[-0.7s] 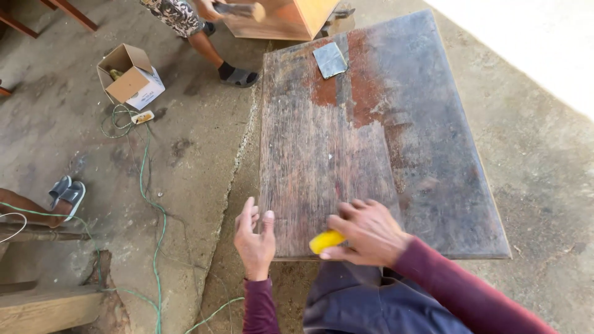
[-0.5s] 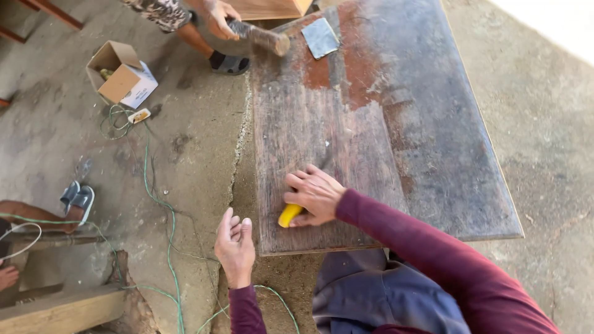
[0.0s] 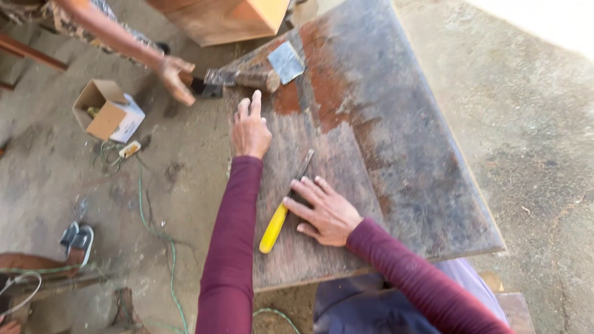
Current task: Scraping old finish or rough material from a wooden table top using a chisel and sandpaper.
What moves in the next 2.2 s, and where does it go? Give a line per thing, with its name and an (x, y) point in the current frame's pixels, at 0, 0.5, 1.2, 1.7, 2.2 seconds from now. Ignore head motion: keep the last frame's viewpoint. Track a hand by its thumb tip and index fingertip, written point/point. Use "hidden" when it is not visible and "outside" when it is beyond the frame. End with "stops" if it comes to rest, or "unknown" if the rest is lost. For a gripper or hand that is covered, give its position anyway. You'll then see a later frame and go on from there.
wide chisel with thick wooden handle: (243, 80) (249, 75) (246, 149) (371, 171) (390, 170)
left hand: (263, 118)/(254, 92) (262, 88)/(266, 70) (230, 123)/(203, 58) (370, 150)/(348, 99) (361, 193)/(351, 150)
right hand: (299, 227)/(285, 198) (303, 226)/(290, 200) (368, 180)/(364, 171) (339, 166)/(336, 130) (354, 151)/(350, 117)

